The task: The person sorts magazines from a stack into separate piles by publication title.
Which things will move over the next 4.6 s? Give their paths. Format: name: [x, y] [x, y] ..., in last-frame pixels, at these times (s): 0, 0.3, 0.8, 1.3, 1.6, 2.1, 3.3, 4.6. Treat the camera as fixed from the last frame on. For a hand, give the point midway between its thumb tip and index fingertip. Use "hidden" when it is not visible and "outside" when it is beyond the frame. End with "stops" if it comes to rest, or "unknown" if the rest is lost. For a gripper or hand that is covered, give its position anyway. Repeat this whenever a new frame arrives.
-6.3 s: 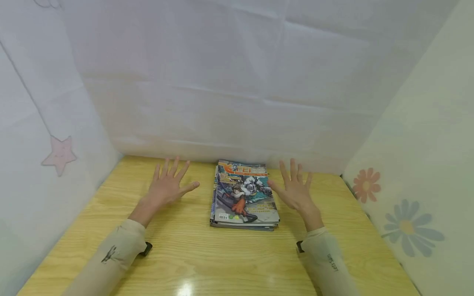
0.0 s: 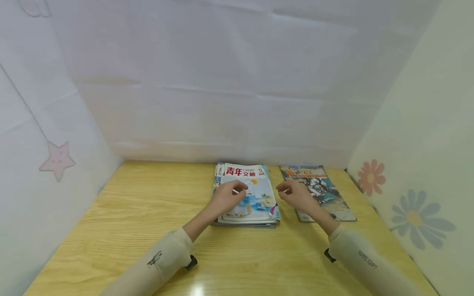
white magazine with red title: [248, 192] [248, 192] [248, 192] [248, 193] [248, 193] [250, 191] [234, 190] [172, 192]

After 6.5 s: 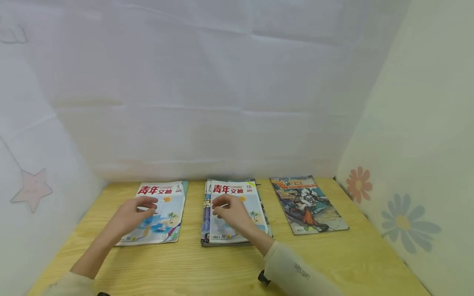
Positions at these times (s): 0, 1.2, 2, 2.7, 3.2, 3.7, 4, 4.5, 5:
white magazine with red title: [237, 210] [237, 211] [237, 212] [235, 210] [235, 201] [222, 194] [207, 189] [182, 182] [154, 196]
left hand: [151, 206] [204, 213] [207, 213] [211, 210] [204, 201] [190, 193] [175, 186] [149, 181] [122, 193]
right hand: [206, 207] [253, 212] [256, 209] [254, 205] [255, 199] [244, 194] [229, 192] [206, 190] [177, 203]

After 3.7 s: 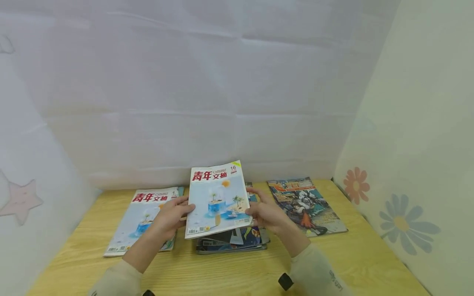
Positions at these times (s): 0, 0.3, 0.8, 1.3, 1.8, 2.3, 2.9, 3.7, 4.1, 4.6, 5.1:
white magazine with red title: [217, 200] [202, 195] [176, 189] [148, 204] [146, 218] stops
left hand: [185, 200] [169, 192] [143, 188] [115, 201] [116, 217] [117, 219] [116, 222] [117, 220] [120, 209] [138, 201] [173, 212]
right hand: [240, 199] [225, 197] [201, 196] [171, 210] [164, 225] [163, 226] [163, 230] [169, 227] [168, 225] [191, 212] [224, 210]

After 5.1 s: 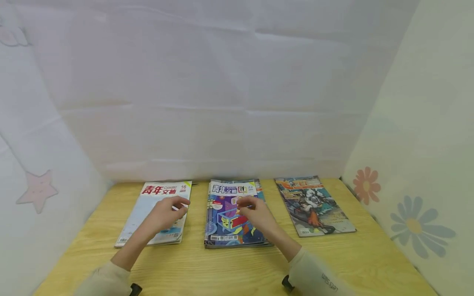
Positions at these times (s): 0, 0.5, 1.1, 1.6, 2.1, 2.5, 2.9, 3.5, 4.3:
purple illustrated magazine: [236, 211] [236, 211] [236, 211] [235, 211] [235, 211] [235, 207] [236, 202] [226, 196] [202, 194]
left hand: [182, 206] [200, 210] [204, 215] [205, 215] [207, 212] [206, 208] [206, 203] [194, 201] [165, 199]
right hand: [232, 206] [247, 212] [254, 213] [254, 215] [253, 216] [253, 212] [254, 207] [249, 204] [226, 200]

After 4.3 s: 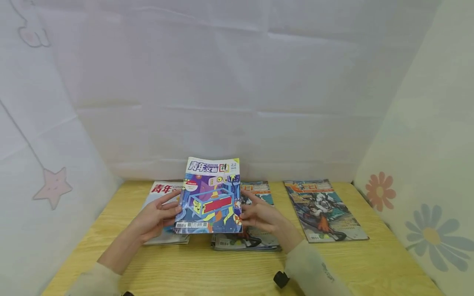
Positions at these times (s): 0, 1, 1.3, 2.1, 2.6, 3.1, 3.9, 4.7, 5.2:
purple illustrated magazine: [210, 195] [172, 206] [166, 210] stops
left hand: [174, 199] [138, 210] [133, 214] [133, 214] [133, 214] [132, 207] [187, 207] [208, 210] [212, 216]
right hand: [234, 202] [193, 211] [189, 215] [189, 211] [194, 209] [213, 203] [243, 207] [266, 209] [268, 214]

